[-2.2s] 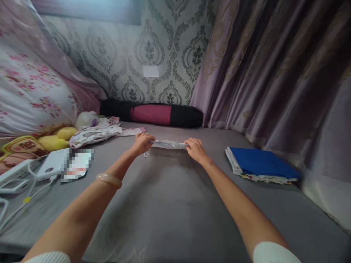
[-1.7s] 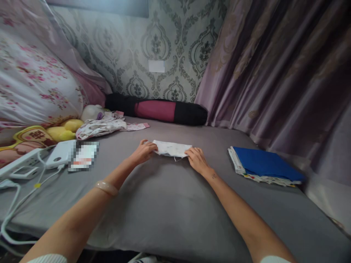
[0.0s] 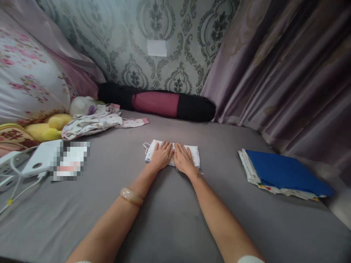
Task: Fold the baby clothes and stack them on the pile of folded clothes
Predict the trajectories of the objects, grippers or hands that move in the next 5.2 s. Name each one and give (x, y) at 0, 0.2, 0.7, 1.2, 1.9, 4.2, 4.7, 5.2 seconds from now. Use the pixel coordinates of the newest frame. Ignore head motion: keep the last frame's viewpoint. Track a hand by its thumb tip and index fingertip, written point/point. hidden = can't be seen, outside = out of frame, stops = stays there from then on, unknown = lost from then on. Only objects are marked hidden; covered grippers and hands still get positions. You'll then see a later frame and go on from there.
white baby garment with blue trim: (173, 153) (174, 154) (174, 154) (174, 154) (174, 154) (180, 155) (225, 157) (287, 165)
left hand: (173, 150)/(172, 145) (169, 149)/(170, 143) (168, 149)/(168, 144) (173, 152)/(172, 145) (168, 148)/(165, 143) unknown
right hand: (175, 153)/(175, 145) (174, 152)/(173, 144) (171, 153)/(171, 145) (176, 152)/(178, 145) (180, 152)/(183, 145) (203, 157)/(202, 157) (255, 159)/(253, 161) (318, 164)/(313, 163)

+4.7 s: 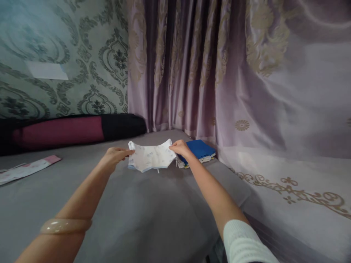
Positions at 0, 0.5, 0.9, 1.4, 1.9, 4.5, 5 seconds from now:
white baby garment with blue trim: (151, 157) (186, 145) (196, 146) (193, 149) (186, 150) stops
white baby shirt with hippo print: hidden hidden hidden hidden hidden outside (22, 181)
right hand: (172, 149)/(172, 151) (200, 138)/(199, 139) (208, 136)/(208, 135) (203, 141)/(203, 140) (194, 144)/(196, 143) (143, 155)/(144, 153) (112, 169)/(111, 162)

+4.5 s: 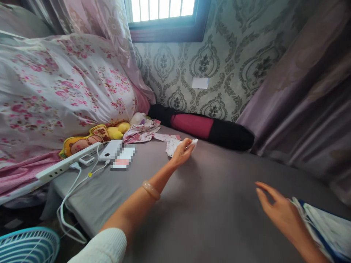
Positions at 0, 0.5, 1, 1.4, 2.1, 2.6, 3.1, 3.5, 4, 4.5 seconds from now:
white baby shirt with hippo print: (177, 148) (217, 170) (221, 180) (217, 183) (224, 182) (205, 169) (219, 205) stops
left hand: (195, 145)/(193, 146) (225, 158)/(219, 158) (203, 152)/(198, 153) (202, 156)/(198, 159) (214, 155)/(209, 158) (201, 144)/(199, 144) (204, 163)/(201, 166) (209, 165)/(205, 166) (198, 166)/(201, 168) (198, 172)/(200, 170)
right hand: (258, 189)/(256, 184) (219, 178)/(217, 169) (250, 176)/(244, 176) (246, 176)/(241, 175) (201, 187)/(204, 198) (227, 180)/(223, 182) (239, 187)/(228, 195) (231, 188)/(227, 182) (239, 188)/(234, 181) (237, 191)/(230, 186)

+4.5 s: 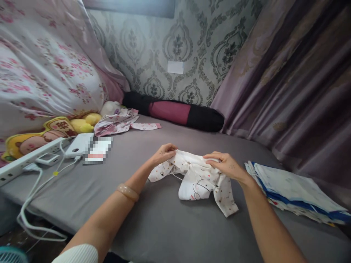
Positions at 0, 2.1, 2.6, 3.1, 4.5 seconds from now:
white baby shirt with hippo print: (195, 176) (190, 136) (193, 137) (189, 141) (194, 143)
left hand: (177, 152)/(179, 150) (170, 110)/(166, 111) (174, 119)/(170, 118) (173, 119)/(169, 119) (176, 118)/(173, 120)
right hand: (207, 161)/(203, 159) (224, 122)/(223, 125) (222, 128)/(221, 131) (224, 134)/(221, 136) (222, 128)/(220, 130)

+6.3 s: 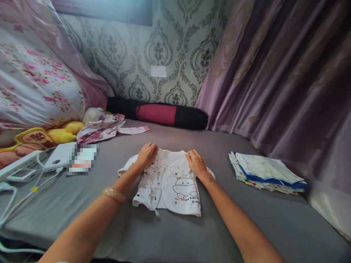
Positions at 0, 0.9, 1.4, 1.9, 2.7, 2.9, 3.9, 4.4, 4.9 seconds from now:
white baby shirt with hippo print: (168, 180) (169, 173) (170, 169) (170, 167) (170, 166) (171, 167) (170, 166) (168, 164) (167, 163)
left hand: (157, 149)/(158, 151) (163, 146)/(161, 148) (164, 143)/(162, 146) (159, 145)/(157, 143) (145, 181)/(142, 179) (147, 178)/(146, 179) (136, 180)/(142, 174) (161, 175)/(162, 176) (160, 177)/(159, 179)
right hand: (187, 155)/(187, 156) (186, 150)/(186, 151) (186, 148)/(186, 149) (189, 151)/(189, 148) (196, 189)/(194, 177) (195, 187)/(193, 176) (197, 189)/(194, 180) (166, 178)/(166, 179) (170, 175)/(169, 178)

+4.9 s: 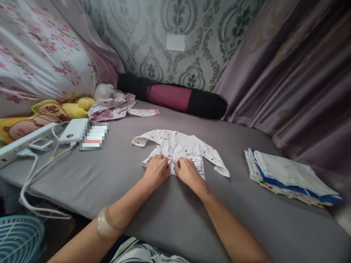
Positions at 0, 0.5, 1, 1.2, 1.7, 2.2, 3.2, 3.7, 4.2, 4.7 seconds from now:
left hand: (168, 165)/(166, 167) (176, 163)/(176, 168) (169, 161)/(173, 163) (160, 152)/(161, 149) (156, 153)/(155, 150) (154, 155)/(154, 150) (168, 159)/(166, 162) (180, 167)/(181, 156) stops
right hand: (178, 165)/(177, 167) (182, 156)/(180, 158) (176, 160)/(174, 162) (175, 163)/(173, 168) (177, 141)/(177, 141) (181, 140)/(180, 141) (185, 142)/(182, 140) (184, 153)/(186, 146) (186, 142)/(191, 137) (215, 149)/(215, 151)

